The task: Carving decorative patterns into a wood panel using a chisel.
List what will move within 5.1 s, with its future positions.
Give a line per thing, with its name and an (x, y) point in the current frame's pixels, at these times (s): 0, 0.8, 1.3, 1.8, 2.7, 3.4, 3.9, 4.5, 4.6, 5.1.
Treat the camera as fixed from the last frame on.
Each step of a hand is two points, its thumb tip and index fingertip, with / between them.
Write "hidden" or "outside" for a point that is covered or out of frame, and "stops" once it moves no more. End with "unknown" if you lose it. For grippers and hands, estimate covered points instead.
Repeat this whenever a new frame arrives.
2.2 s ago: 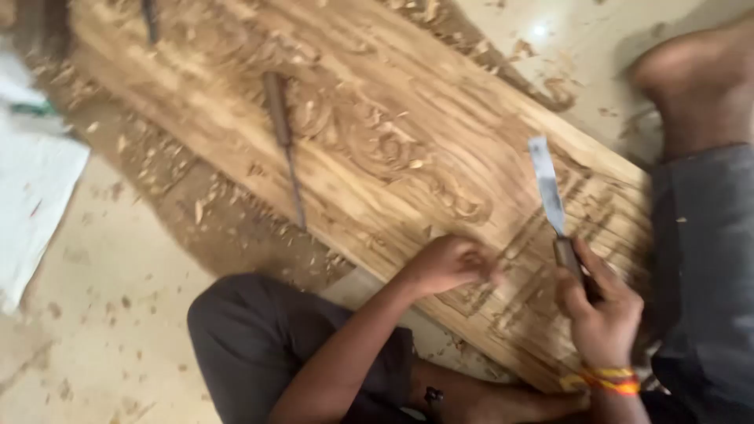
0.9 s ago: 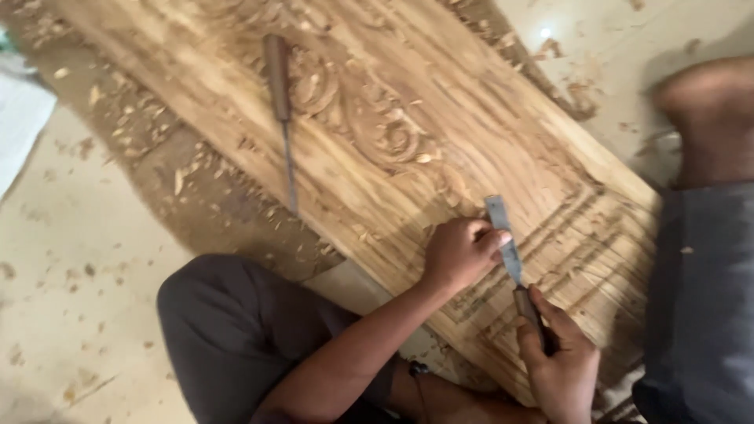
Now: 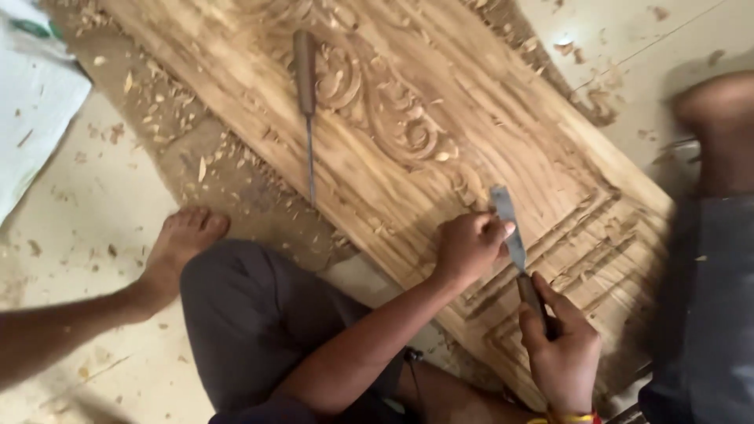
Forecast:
wide flat chisel with dark wooden handle: (521, 269) (553, 268) (523, 283) (518, 267) (536, 273) (521, 274) (521, 274) (507, 277) (504, 269) (584, 214)
left hand: (511, 225)/(504, 242) (510, 266)/(490, 269) (515, 235)/(509, 243) (507, 223)/(503, 235) (504, 226)/(429, 146) (502, 229)/(427, 147) (476, 224)/(427, 130) (487, 226)/(426, 121) (487, 227)/(427, 123) (472, 220)/(433, 120)
right hand: (526, 311)/(536, 280) (564, 311)/(576, 280) (529, 321)/(540, 292) (524, 309)/(533, 280) (546, 313)/(554, 281) (526, 313)/(536, 282) (531, 310)/(543, 279) (507, 311)/(520, 283) (508, 311)/(518, 283) (581, 263)/(602, 234)

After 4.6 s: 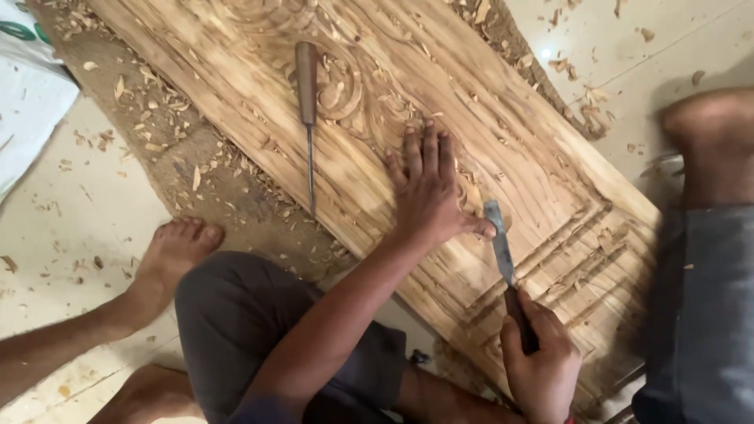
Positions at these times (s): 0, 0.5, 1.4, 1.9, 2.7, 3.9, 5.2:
wide flat chisel with dark wooden handle: (509, 278) (590, 226) (511, 284) (512, 255) (525, 274) (593, 267) (501, 246)
left hand: (492, 237)/(438, 133) (477, 229)/(445, 130) (497, 229)/(457, 119) (494, 207)/(445, 113) (507, 229)/(476, 120) (501, 201)/(449, 109) (482, 190)/(442, 107)
right hand: (512, 318)/(523, 292) (586, 274)/(606, 246) (513, 323)/(524, 295) (524, 297)/(531, 268) (532, 316)/(541, 286) (587, 313)/(605, 279) (507, 287)/(514, 257)

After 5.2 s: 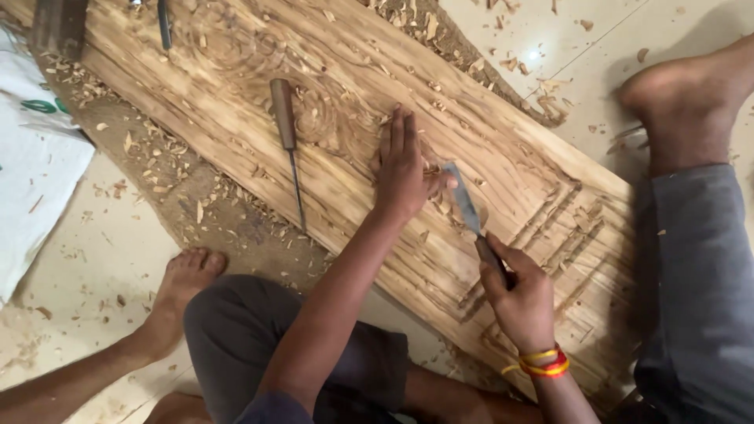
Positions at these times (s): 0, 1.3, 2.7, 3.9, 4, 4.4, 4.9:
wide flat chisel with dark wooden handle: (477, 231) (467, 228) (492, 232) (467, 220) (464, 209) (559, 206) (577, 318)
left hand: (456, 183)/(407, 112) (447, 178)/(396, 106) (409, 128)/(384, 91) (447, 175)/(399, 96) (444, 170)/(401, 98) (412, 193)/(408, 154) (415, 202)/(378, 136)
right hand: (487, 268)/(491, 241) (474, 261)/(477, 234) (510, 265)/(512, 240) (474, 251)/(479, 222) (473, 247)/(479, 220) (560, 255)/(571, 224) (649, 341)/(637, 327)

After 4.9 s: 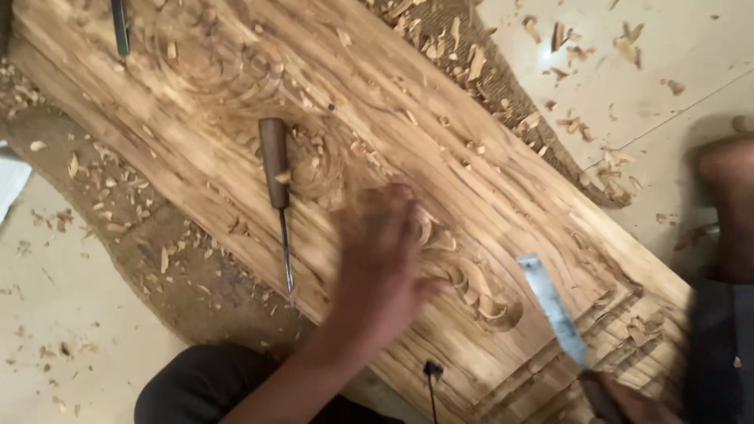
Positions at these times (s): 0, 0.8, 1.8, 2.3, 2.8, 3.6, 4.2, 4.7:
wide flat chisel with dark wooden handle: (581, 360) (509, 341) (609, 388) (602, 409) (561, 397) (513, 369) (521, 348) (530, 341)
left hand: (441, 276)/(404, 191) (486, 298)/(451, 188) unknown
right hand: (655, 399)/(643, 380) (511, 390)/(524, 358) outside/(634, 420) outside outside/(588, 410) (513, 415)/(528, 381) (526, 393)/(533, 359) (536, 394)/(544, 357)

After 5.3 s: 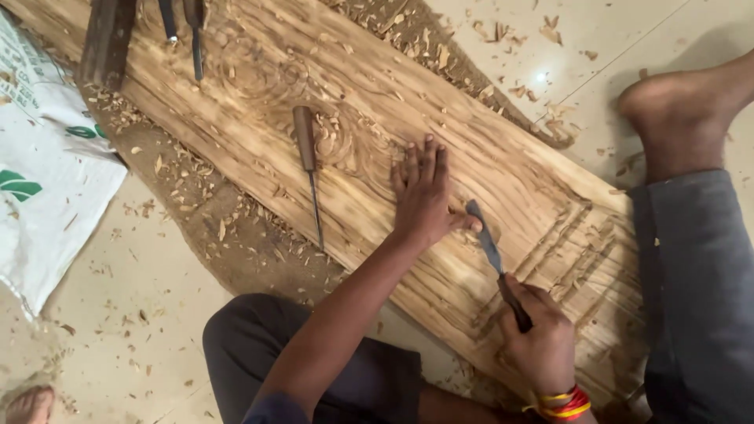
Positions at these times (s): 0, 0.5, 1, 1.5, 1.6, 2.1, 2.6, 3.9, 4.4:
wide flat chisel with dark wooden handle: (498, 269) (496, 239) (495, 276) (495, 258) (494, 249) (504, 273) (497, 262) (495, 248) (506, 213)
left hand: (479, 229)/(438, 145) (472, 224)/(431, 145) (479, 235)/(424, 148) (475, 218)/(424, 143) (470, 213)/(424, 139) (479, 225)/(427, 140) (477, 217)/(425, 143) (475, 218)/(422, 139) (468, 216)/(421, 138)
right hand: (507, 306)/(508, 275) (523, 285)/(524, 251) (501, 313)/(508, 282) (504, 298)/(508, 267) (510, 280)/(510, 250) (515, 310)/(520, 279) (507, 296)/(511, 269) (510, 286)/(511, 260) (527, 255)/(524, 222)

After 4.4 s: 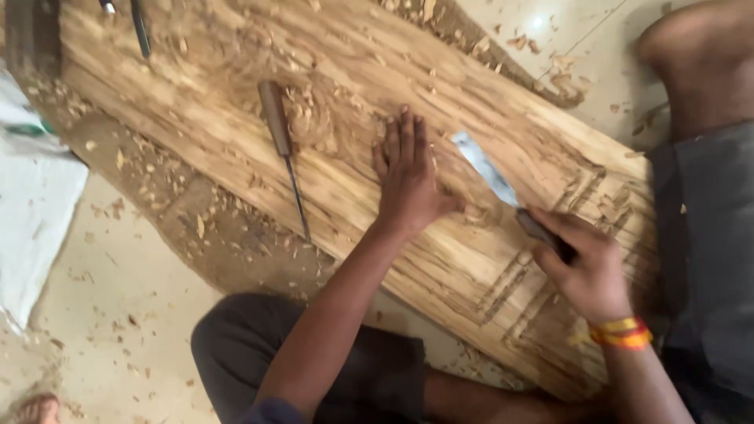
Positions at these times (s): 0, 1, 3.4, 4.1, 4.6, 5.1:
wide flat chisel with dark wooden handle: (515, 204) (504, 235) (598, 302) (511, 237) (502, 226) (578, 245)
left hand: (471, 205)/(415, 117) (475, 197)/(415, 121) (426, 239)/(438, 208) (478, 204)/(406, 126) (472, 193)/(398, 123) (446, 239)/(423, 174)
right hand: (539, 251)/(536, 213) (521, 271)/(521, 239) (622, 308)/(619, 289) (529, 268)/(530, 238) (521, 260)/(522, 229) (593, 296)/(609, 260)

